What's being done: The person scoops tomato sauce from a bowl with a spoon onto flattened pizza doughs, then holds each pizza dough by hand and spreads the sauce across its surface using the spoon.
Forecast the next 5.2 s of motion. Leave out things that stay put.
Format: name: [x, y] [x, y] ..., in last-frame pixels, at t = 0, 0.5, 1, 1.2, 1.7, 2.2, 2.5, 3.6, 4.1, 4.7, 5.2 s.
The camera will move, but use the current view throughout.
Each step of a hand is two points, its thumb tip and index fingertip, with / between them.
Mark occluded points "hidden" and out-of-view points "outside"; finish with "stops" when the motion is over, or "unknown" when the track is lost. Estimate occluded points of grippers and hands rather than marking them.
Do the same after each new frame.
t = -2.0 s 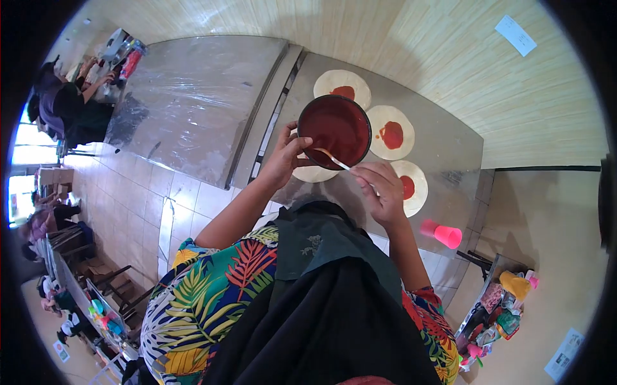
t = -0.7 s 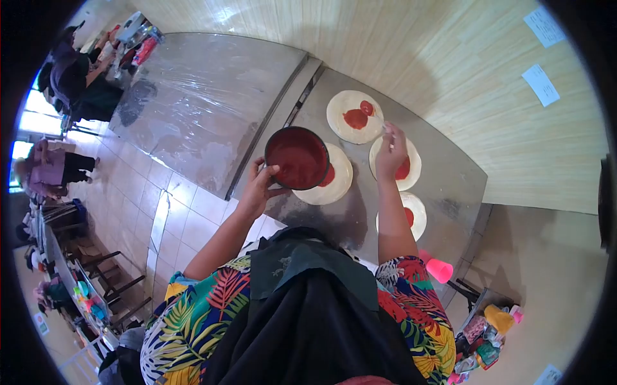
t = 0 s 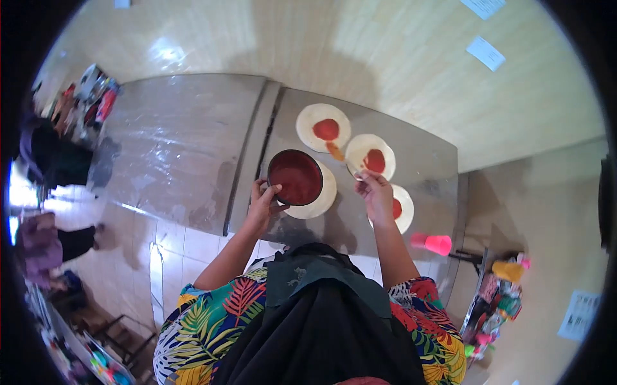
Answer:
dark bowl of tomato sauce: [295, 177] [368, 217] [423, 285] [431, 300] [458, 322] [468, 341] [464, 351] [477, 340] stops
sauce-stained spoon: [344, 161] [384, 234] [433, 301] [432, 313] [455, 339] [460, 354] [459, 359] [478, 350] [480, 317] [470, 232] [460, 178]
left hand: [278, 187]/[267, 178] [349, 215]/[340, 199] [412, 281]/[405, 263] [424, 294]/[418, 275] [459, 314]/[454, 301] [469, 333]/[462, 326] [462, 343]/[458, 342] [470, 337]/[466, 335] [464, 278]/[462, 275] [330, 219]/[331, 215] [290, 174]/[296, 185]
right hand: [369, 173]/[366, 169] [396, 254]/[397, 246] [430, 326]/[433, 319] [426, 337]/[429, 330] [444, 360]/[449, 355] [448, 370]/[450, 368] [453, 374]/[453, 372] [472, 357]/[472, 353] [490, 314]/[489, 311] [469, 251]/[464, 247] [465, 200]/[460, 195]

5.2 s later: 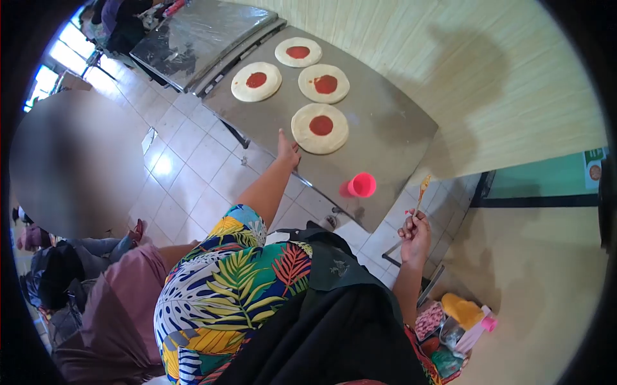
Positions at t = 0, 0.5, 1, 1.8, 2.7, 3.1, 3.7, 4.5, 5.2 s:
sauce-stained spoon: [421, 195] [406, 136] [341, 127] [310, 73] [298, 49] [271, 63] [291, 37] [286, 60] [297, 62]
round pizza dough with sauce: [320, 128] [322, 126] [314, 116] [279, 74] [275, 60] [273, 57] [274, 58] [256, 48] [255, 50]
left hand: [280, 127]/[287, 141] [291, 124]/[308, 126] [303, 100]/[320, 102] [271, 59]/[292, 59] [268, 44]/[290, 43] [263, 42]/[286, 40] [265, 45]/[290, 43] [244, 37]/[271, 31] [242, 42]/[267, 35]
right hand: [416, 218]/[413, 211] [404, 156]/[400, 151] [344, 142]/[342, 140] [319, 82]/[320, 82] [309, 56]/[312, 56] [289, 65]/[291, 62] [297, 48]/[299, 46] [303, 67]/[304, 64] [314, 68]/[315, 65]

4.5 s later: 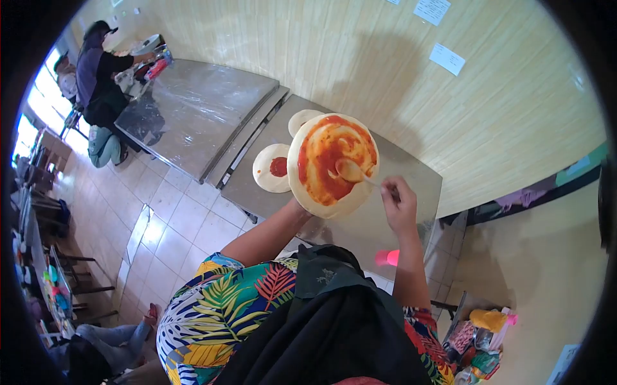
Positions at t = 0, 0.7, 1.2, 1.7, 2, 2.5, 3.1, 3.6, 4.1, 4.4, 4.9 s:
sauce-stained spoon: [363, 178] [372, 178] [366, 174] [361, 178] [381, 159] [380, 157] [389, 141] [349, 140] [345, 149] [347, 148] [379, 136]
round pizza dough with sauce: [334, 166] [330, 166] [331, 162] [337, 163] [333, 164] hidden hidden hidden [346, 175] [351, 174] [351, 169]
right hand: [384, 188]/[385, 185] [391, 187]/[391, 183] [381, 192]/[382, 188] [386, 188]/[386, 184] [394, 176]/[395, 172] [407, 166]/[408, 164] [407, 147]/[407, 144] [374, 151]/[374, 148] [367, 165]/[368, 160] [370, 161]/[372, 158] [395, 151]/[395, 149]

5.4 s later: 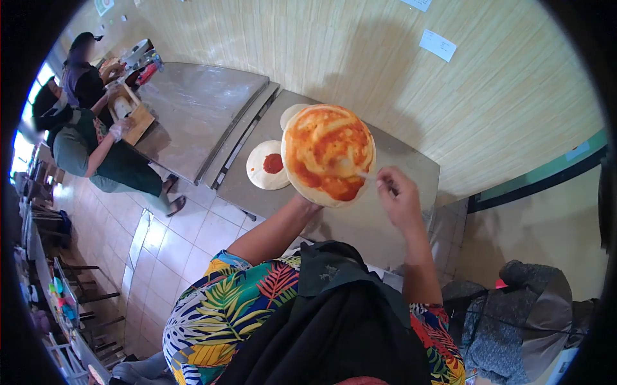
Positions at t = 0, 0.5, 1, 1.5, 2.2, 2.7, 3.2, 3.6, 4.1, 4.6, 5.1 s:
sauce-stained spoon: [358, 172] [352, 174] [353, 189] [370, 188] [394, 169] [403, 133] [371, 168] [352, 184] [328, 185] [317, 170] [325, 167]
round pizza dough with sauce: [336, 159] [329, 156] [318, 153] [322, 156] hidden hidden hidden [326, 151] [323, 159] [328, 172] [335, 173]
right hand: [380, 182]/[381, 178] [376, 185]/[377, 181] [375, 203]/[376, 199] [394, 199]/[396, 193] [424, 175]/[423, 167] [425, 136]/[426, 131] [398, 169]/[398, 165] [378, 191]/[378, 188] [353, 191]/[355, 187] [341, 175]/[343, 173] [349, 173]/[350, 170]

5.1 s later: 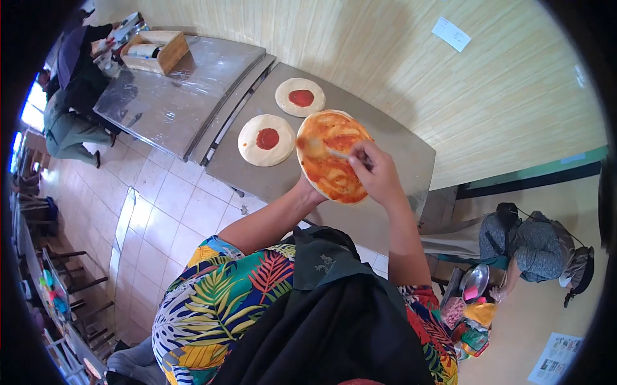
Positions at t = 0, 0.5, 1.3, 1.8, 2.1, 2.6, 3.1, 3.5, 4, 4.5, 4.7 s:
sauce-stained spoon: [329, 151] [386, 183] [392, 200] [392, 197] [381, 198] [365, 178] [331, 131] [323, 132] [346, 168] [383, 172] [359, 192]
round pizza dough with sauce: [335, 156] [338, 167] [341, 197] [341, 197] [341, 197] [341, 197] [341, 197] [341, 197] [341, 197] [341, 197] hidden
round pizza dough with sauce: [342, 126] [342, 126] [342, 126] [338, 123] [336, 119] [330, 121] [325, 115] [315, 118] [346, 163] [385, 208] [410, 218]
left hand: [326, 140]/[352, 138] [336, 149]/[357, 148] [287, 145]/[298, 154] [304, 116]/[311, 133] [307, 119]/[326, 127] [325, 120]/[341, 124] [318, 117]/[337, 117] [298, 116]/[321, 109] [304, 142]/[329, 133] [319, 165]/[347, 150] [332, 168]/[360, 153]
right hand: [354, 160]/[355, 157] [398, 193]/[400, 191] [404, 213]/[405, 212] [402, 210]/[403, 209] [391, 211]/[393, 210] [376, 187]/[378, 187] [351, 138]/[351, 135] [345, 140]/[343, 136] [373, 172]/[371, 167] [399, 181]/[401, 177] [393, 192]/[393, 187]

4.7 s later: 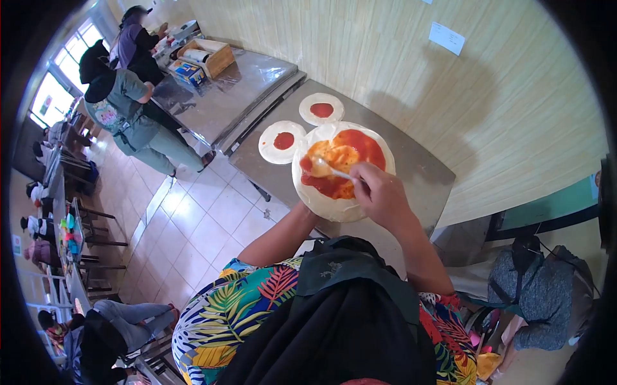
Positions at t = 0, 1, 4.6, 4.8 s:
sauce-stained spoon: [332, 171] [370, 200] [346, 183] [375, 179]
round pizza dough with sauce: [343, 171] [353, 185] [315, 172] [312, 171]
left hand: [315, 153]/[344, 142] [332, 162]/[363, 157] [305, 150]/[328, 137] [305, 150]/[330, 138]
right hand: [366, 176]/[367, 171] [395, 206]/[396, 198] [378, 194]/[378, 190] [393, 190]/[392, 186]

